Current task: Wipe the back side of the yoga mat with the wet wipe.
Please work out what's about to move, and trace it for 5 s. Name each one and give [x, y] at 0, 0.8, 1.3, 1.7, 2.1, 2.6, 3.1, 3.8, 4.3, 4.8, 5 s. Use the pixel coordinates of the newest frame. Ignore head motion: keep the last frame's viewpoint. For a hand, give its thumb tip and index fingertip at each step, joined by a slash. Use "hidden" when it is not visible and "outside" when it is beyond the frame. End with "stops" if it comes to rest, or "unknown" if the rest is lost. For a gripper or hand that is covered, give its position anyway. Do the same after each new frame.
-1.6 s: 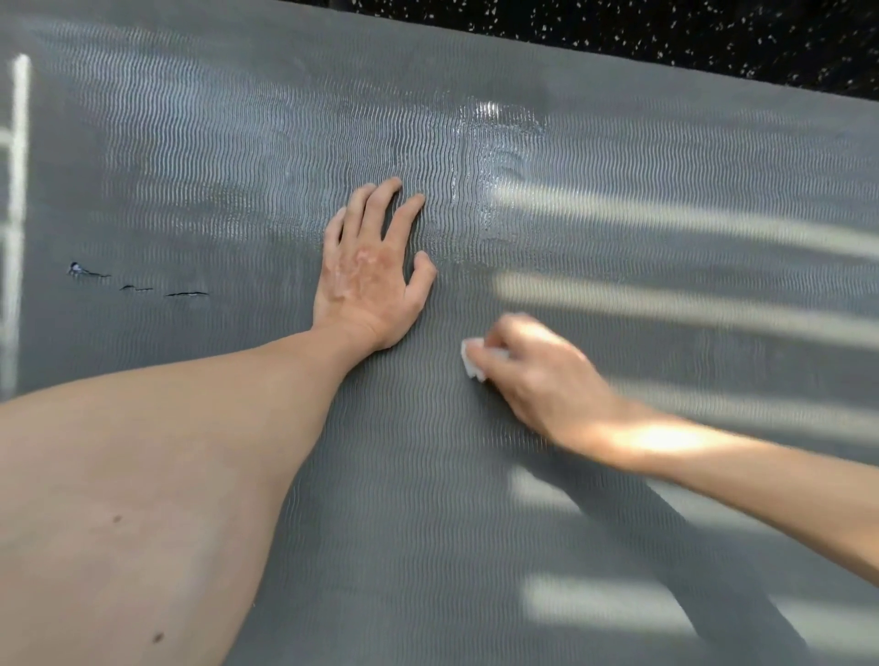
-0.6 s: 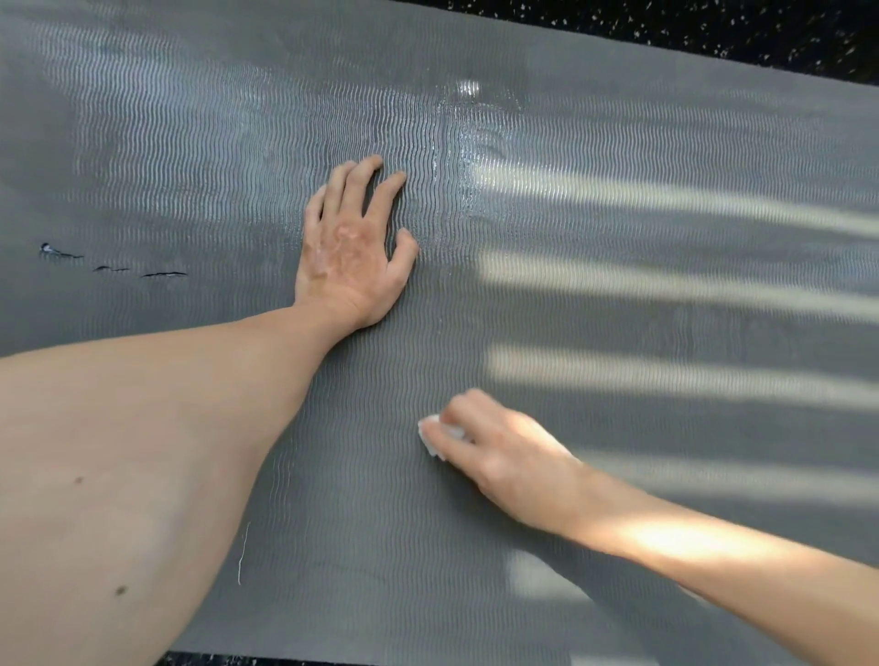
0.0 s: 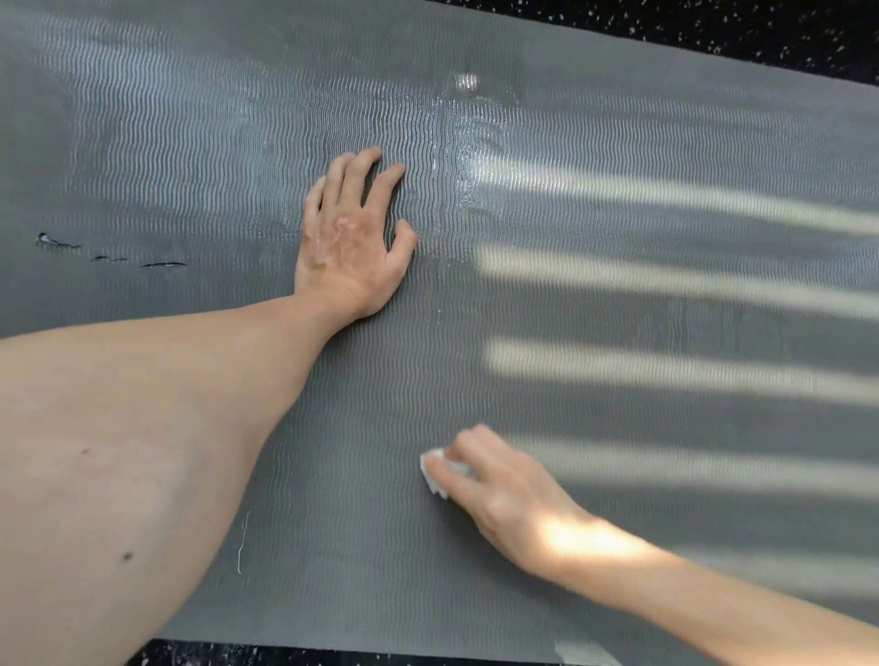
folded white wet wipe: [434, 471] [452, 430] [427, 550] [437, 585] [438, 584] [458, 648] [469, 651] [477, 576] [477, 518] [488, 470] [469, 506]
left hand: [402, 219]/[392, 168] [402, 221]/[391, 169] [398, 217]/[386, 161] [406, 387]/[392, 327] [412, 420]/[393, 357] [403, 409]/[392, 352] [402, 411]/[391, 354] [402, 410]/[390, 353] [401, 409]/[389, 352] [403, 409]/[391, 352] [409, 416]/[389, 352]
right hand: [431, 481]/[428, 480] [456, 433]/[449, 422] [448, 559]/[438, 565] [442, 576]/[451, 593] [447, 600]/[425, 579] [481, 653]/[486, 657] [503, 660]/[489, 664] [481, 582]/[480, 565] [502, 516]/[485, 514] [510, 466]/[495, 461] [495, 511]/[482, 509]

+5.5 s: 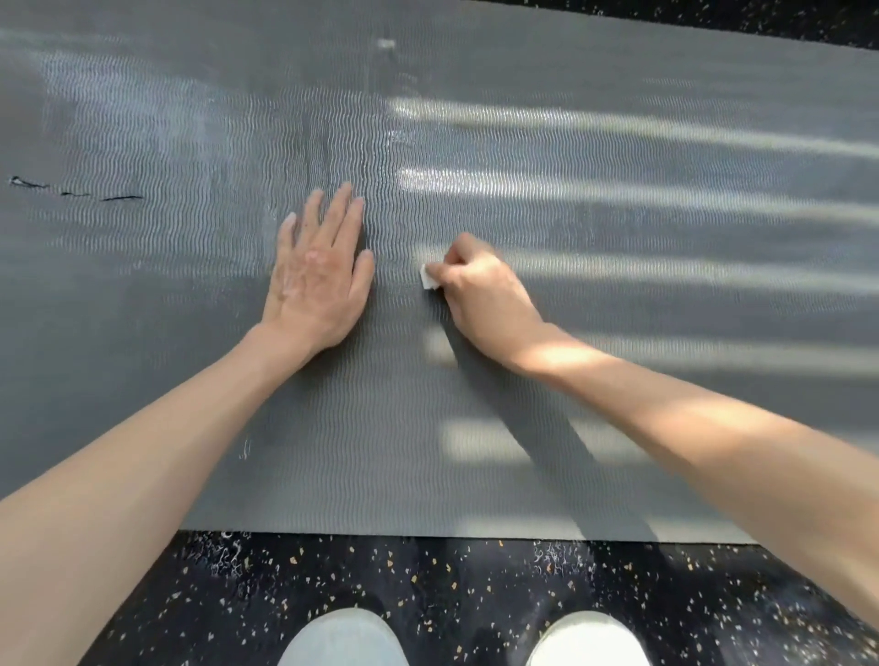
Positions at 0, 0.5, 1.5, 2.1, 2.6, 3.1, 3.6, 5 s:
folded white wet wipe: [430, 276] [411, 289] [415, 208] [407, 161] [407, 59] [419, 16] [439, 28] [440, 159]
left hand: [361, 251]/[349, 198] [373, 176]/[360, 127] [379, 135]/[365, 89] stops
right hand: [447, 287]/[443, 289] [413, 292]/[425, 290] [411, 207]/[420, 208] [409, 153]/[414, 166] [421, 53]/[413, 58] [424, 14]/[431, 27] [447, 22]/[447, 35] [449, 160]/[445, 170]

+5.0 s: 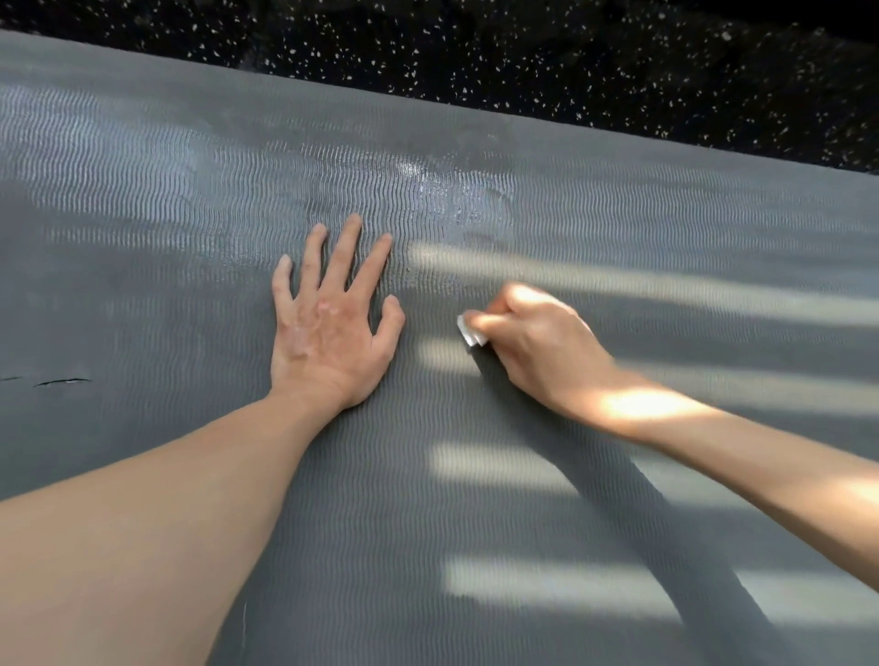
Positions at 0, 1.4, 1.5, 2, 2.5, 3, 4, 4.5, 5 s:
folded white wet wipe: [471, 331] [465, 393] [454, 449] [459, 454] [454, 535] [457, 491] [455, 647] outside outside
left hand: [391, 295]/[378, 233] [393, 295]/[379, 233] [391, 294]/[379, 235] [388, 291]/[379, 231] [387, 291]/[378, 231] [388, 292]/[377, 233] [398, 474]/[381, 403] [396, 577]/[377, 495] [398, 582]/[379, 493]
right hand: [483, 337]/[476, 342] [490, 401]/[473, 395] [471, 458]/[458, 449] [468, 461]/[457, 454] [476, 545]/[451, 533] [494, 499]/[467, 488] outside/[472, 662] outside outside

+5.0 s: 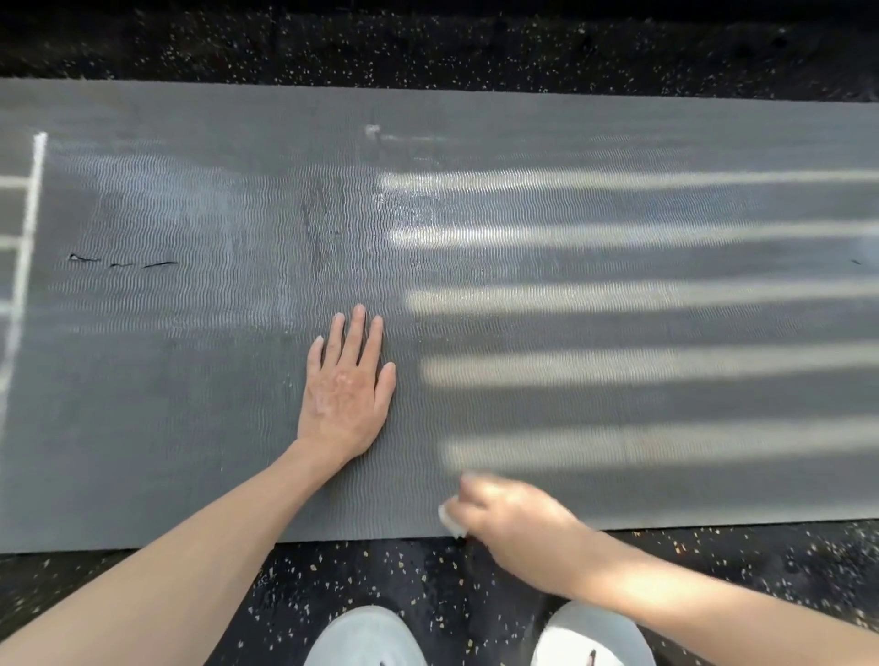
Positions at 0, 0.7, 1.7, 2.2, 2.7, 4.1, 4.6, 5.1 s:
folded white wet wipe: [452, 518] [461, 429] [445, 317] [434, 279] [431, 180] [446, 96] [450, 110] [444, 161]
left hand: [387, 362]/[370, 320] [383, 354]/[371, 316] [392, 208]/[383, 183] [398, 210]/[391, 181] stops
right hand: [491, 504]/[465, 525] [457, 437]/[458, 439] [456, 324]/[448, 322] [441, 277]/[431, 279] [438, 179]/[437, 185] [455, 96]/[460, 103] [466, 107]/[460, 114] [458, 161]/[454, 165]

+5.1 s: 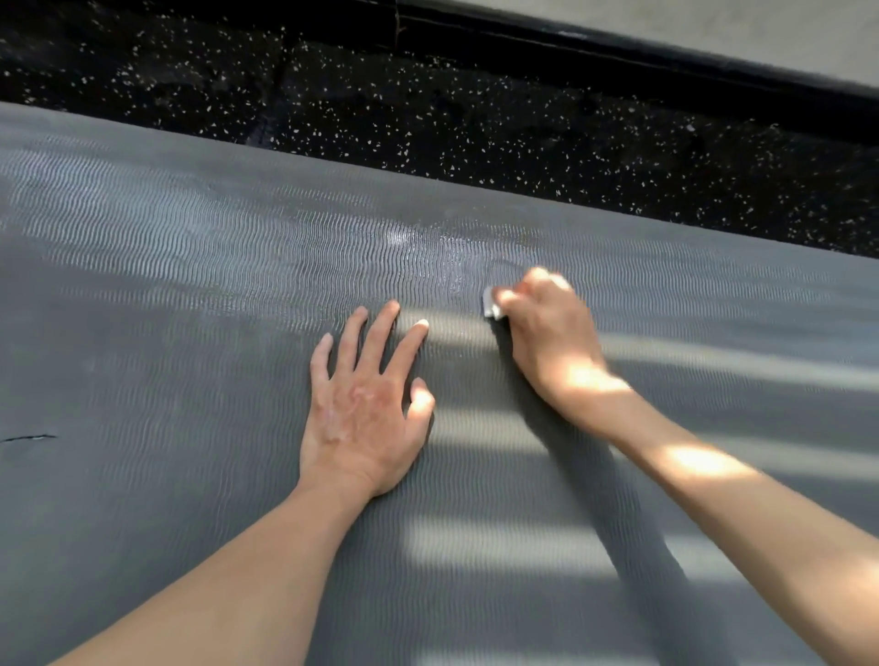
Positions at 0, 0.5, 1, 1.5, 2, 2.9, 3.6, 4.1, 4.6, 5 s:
folded white wet wipe: [492, 303] [485, 305] [487, 347] [485, 359] [477, 453] [492, 483] [487, 555] [497, 540] [492, 655] outside
left hand: [416, 383]/[410, 328] [418, 382]/[411, 327] [418, 381]/[412, 326] [416, 380]/[410, 323] [419, 382]/[411, 324] [420, 381]/[411, 324] [418, 381]/[413, 323] [417, 379]/[414, 323] [418, 383]/[414, 323] [401, 495]/[394, 421]
right hand: [513, 311]/[504, 311] [496, 303]/[494, 305] [493, 349]/[490, 352] [504, 360]/[490, 360] [500, 462]/[481, 453] [513, 492]/[492, 488] [493, 568]/[489, 563] [520, 550]/[491, 561] outside outside

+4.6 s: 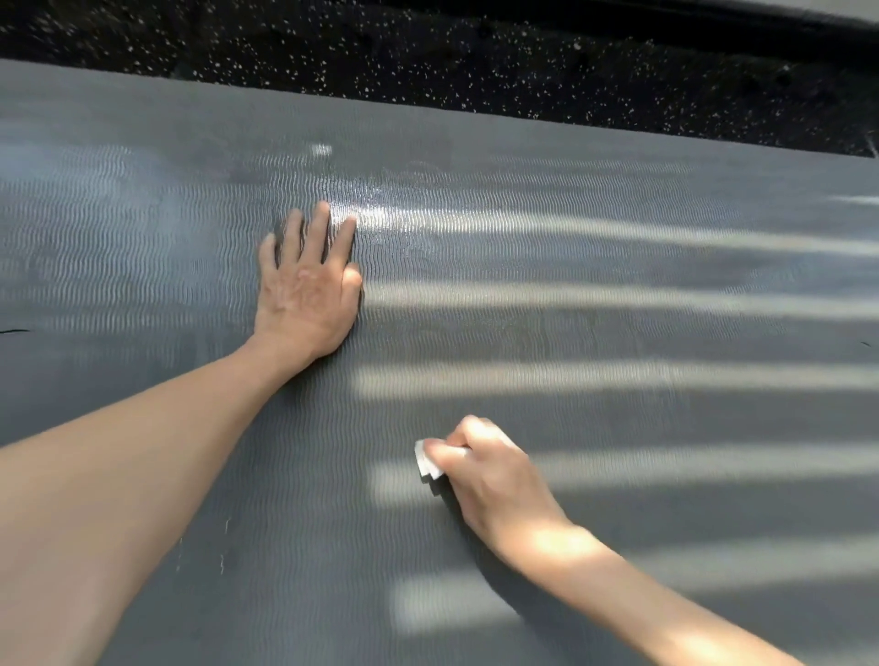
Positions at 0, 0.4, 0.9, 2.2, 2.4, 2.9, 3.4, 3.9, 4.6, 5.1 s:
folded white wet wipe: [429, 459] [440, 504] [429, 633] outside [503, 641] [499, 621] [492, 491] [479, 442] [476, 306] [475, 277]
left hand: [349, 267]/[341, 220] [342, 351]/[332, 302] [335, 445]/[326, 388] [335, 444]/[322, 384] [337, 446]/[322, 386] [353, 404]/[337, 348] [439, 299]/[424, 251] [445, 306]/[434, 255] [444, 310]/[427, 268] [437, 318]/[423, 270]
right hand: [443, 472]/[430, 472] [478, 508]/[445, 502] [427, 647]/[429, 661] outside [541, 663]/[503, 659] [511, 617]/[515, 629] [508, 500]/[487, 492] [498, 448]/[483, 444] [496, 305]/[482, 309] [485, 279]/[477, 273]

